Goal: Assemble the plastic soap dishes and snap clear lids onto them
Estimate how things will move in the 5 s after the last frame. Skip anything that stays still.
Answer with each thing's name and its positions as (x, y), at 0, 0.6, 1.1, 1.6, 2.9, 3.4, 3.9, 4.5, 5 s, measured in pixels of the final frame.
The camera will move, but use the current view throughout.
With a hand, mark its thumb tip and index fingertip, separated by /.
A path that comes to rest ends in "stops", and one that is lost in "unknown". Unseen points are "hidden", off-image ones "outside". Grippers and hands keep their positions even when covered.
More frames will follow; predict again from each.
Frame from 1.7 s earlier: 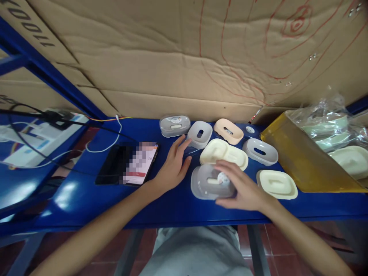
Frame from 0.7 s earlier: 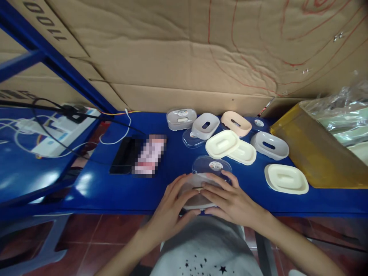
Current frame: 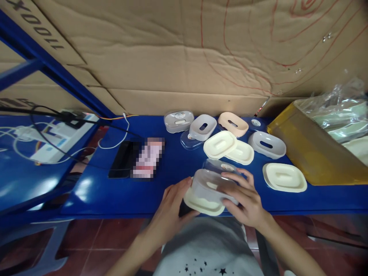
clear lid with sticker: (220, 166) (220, 166) (220, 166) (255, 190) (271, 145) (257, 133) stops
gray slotted soap tray: (214, 186) (259, 150) (274, 139) (281, 145) stops
cream soap dish base: (204, 202) (231, 177) (248, 124) (255, 119) stops
clear lid with sticker: (179, 120) (179, 120) (179, 120) (179, 120) (179, 120) (184, 117) (181, 115) (210, 141) (209, 120)
gray slotted soap tray: (179, 123) (179, 123) (179, 123) (179, 123) (179, 123) (183, 121) (181, 120) (209, 146) (210, 145)
gray slotted soap tray: (203, 127) (203, 127) (203, 127) (203, 127) (214, 131) (187, 128) stops
cream soap dish base: (220, 144) (220, 144) (220, 144) (220, 144) (220, 144) (220, 144) (219, 156) (218, 168) (218, 168)
left hand: (197, 208)/(191, 180) (220, 187)/(217, 184) (240, 132)/(236, 129) (229, 124)/(230, 121) (206, 139)/(210, 140) (176, 125)/(183, 114) (181, 129)/(175, 109) (209, 160)/(206, 126) (212, 160)/(206, 129)
right hand: (224, 197)/(218, 194) (265, 160)/(263, 157) (273, 144)/(275, 142) (246, 194)/(245, 175) (275, 158)/(268, 158) (236, 148)/(230, 143) (206, 170)/(198, 162) (225, 151)/(220, 136) (216, 159)/(212, 149)

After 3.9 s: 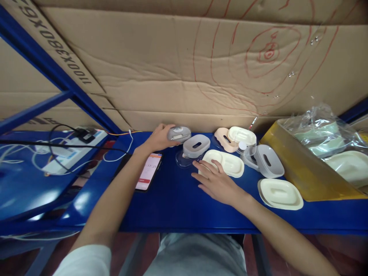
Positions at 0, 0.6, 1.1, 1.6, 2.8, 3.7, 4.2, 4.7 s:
clear lid with sticker: (179, 132) (203, 155) (206, 141) stops
gray slotted soap tray: (179, 136) (201, 159) (202, 159) (227, 137) (222, 136) (222, 136) (223, 151) (217, 160)
cream soap dish base: (209, 169) (208, 180) (208, 180) (208, 180) (199, 187) stops
left hand: (179, 144)/(175, 126) (203, 173)/(198, 142) (204, 174)/(198, 144) (192, 155)/(192, 143) (181, 159)/(180, 163) (191, 169)/(193, 167) (194, 175)/(195, 169) (196, 181)/(200, 166)
right hand: (200, 183)/(192, 175) (217, 164)/(212, 151) (208, 172)/(205, 163) (237, 150)/(231, 142) (195, 207)/(192, 204) (233, 148)/(227, 138) (224, 164)/(225, 146) (221, 171)/(221, 151)

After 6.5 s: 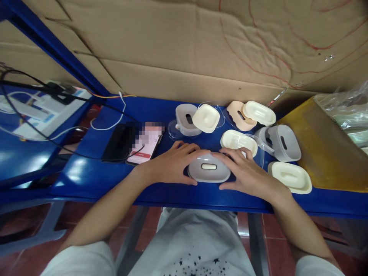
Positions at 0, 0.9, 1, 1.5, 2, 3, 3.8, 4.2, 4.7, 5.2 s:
clear lid with sticker: (255, 153) (244, 152) (243, 151) (229, 149) (207, 160) (205, 158) (202, 154) (202, 154) (208, 157) (209, 154)
gray slotted soap tray: (209, 167) (208, 166) (207, 166) (208, 173) (208, 167) (205, 164) (203, 161) (203, 161) (208, 162) (209, 160)
left hand: (195, 183)/(210, 154) (203, 172)/(212, 148) (205, 171)/(213, 147) (224, 154)/(229, 135) (199, 178)/(213, 149) (201, 176)/(211, 148) (202, 171)/(209, 145) (202, 172)/(210, 144) (200, 171)/(211, 148) (177, 134)/(180, 123)
right hand: (221, 184)/(212, 156) (238, 169)/(240, 136) (238, 167)/(241, 135) (210, 170)/(244, 131) (221, 179)/(218, 143) (214, 175)/(206, 151) (212, 169)/(205, 148) (211, 169)/(203, 149) (236, 149)/(231, 135) (217, 168)/(211, 150)

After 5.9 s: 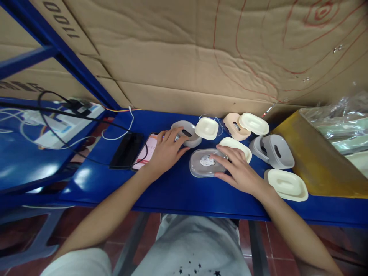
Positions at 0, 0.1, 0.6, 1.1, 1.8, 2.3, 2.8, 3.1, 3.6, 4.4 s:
clear lid with sticker: (207, 161) (207, 161) (198, 148) stops
gray slotted soap tray: (207, 166) (207, 166) (198, 152) stops
gray slotted soap tray: (186, 133) (184, 135) (185, 133) (197, 148) (199, 145) (198, 145) (202, 147) (217, 172) (225, 177) (220, 175)
clear lid with sticker: (175, 138) (175, 138) (175, 138) (175, 138) (175, 138) (175, 138) (175, 138) (175, 138) (175, 138) (179, 130)
cream soap dish base: (236, 149) (236, 149) (233, 149) (230, 176) (218, 177) (218, 177) (219, 177) hidden hidden hidden
left hand: (187, 146)/(189, 139) (189, 145)/(189, 138) (191, 146)/(189, 137) (201, 166)/(200, 158) (205, 162)/(211, 151) (204, 175)/(206, 168) (197, 158)/(198, 136) (211, 187)/(213, 167) (215, 194)/(217, 178) (178, 136)/(181, 125)
right hand: (216, 173)/(211, 158) (215, 173)/(208, 159) (227, 158)/(222, 145) (234, 188)/(226, 178) (220, 186)/(213, 178) (220, 168)/(221, 145) (214, 162)/(214, 141) (233, 189)/(226, 176) (243, 193)/(236, 183) (229, 161)/(223, 153)

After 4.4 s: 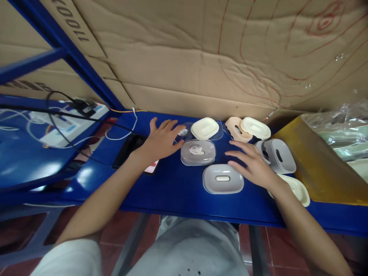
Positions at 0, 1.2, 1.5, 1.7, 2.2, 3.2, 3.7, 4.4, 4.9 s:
gray slotted soap tray: (223, 179) (226, 184) (225, 181) (222, 179) (217, 175) (214, 172) (214, 172) (203, 167) (199, 162)
clear lid with sticker: (183, 132) (228, 178) (226, 174) (222, 173) (216, 169) (213, 167) (214, 167) (203, 163) (199, 158)
left hand: (181, 138)/(185, 127) (215, 196)/(220, 179) (217, 192)/(222, 174) (215, 190)/(219, 172) (204, 188)/(212, 170) (201, 180)/(210, 168) (206, 183)/(210, 167) (198, 175)/(204, 164) (194, 170)/(200, 159)
right hand: (231, 164)/(226, 156) (240, 194)/(229, 165) (240, 188)/(229, 162) (235, 193)/(227, 161) (228, 185)/(219, 167) (220, 185)/(213, 160) (219, 185)/(213, 160) (220, 169)/(214, 159) (213, 143)/(208, 134)

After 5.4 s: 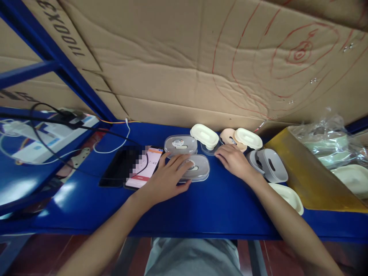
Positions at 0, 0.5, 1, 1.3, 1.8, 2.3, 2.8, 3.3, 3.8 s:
clear lid with sticker: (210, 148) (230, 167) stops
cream soap dish base: (204, 136) (204, 136) (205, 138) (220, 161) (213, 200) (212, 198) (213, 194) (205, 200) hidden
gray slotted soap tray: (193, 169) (192, 163) (189, 162) stops
clear lid with sticker: (193, 166) (192, 159) (189, 157) stops
peach slotted soap tray: (232, 140) (232, 140) (232, 140) (232, 140) (232, 140) (230, 140) (231, 141) (225, 191) (207, 200)
left hand: (188, 177)/(193, 166) (187, 170)/(193, 160) (189, 170)/(195, 166) (196, 184)/(202, 169) (202, 208)/(215, 186) (203, 205)/(213, 186) (202, 204)/(213, 185) (197, 214)/(209, 178) (189, 219)/(190, 184)
right hand: (217, 155)/(214, 157) (238, 185)/(234, 181) (202, 148)/(203, 134) (222, 174)/(218, 151) (226, 176)/(223, 163) (232, 147)/(236, 140) (234, 146)/(242, 137) (237, 212)/(236, 198) (221, 221)/(217, 208)

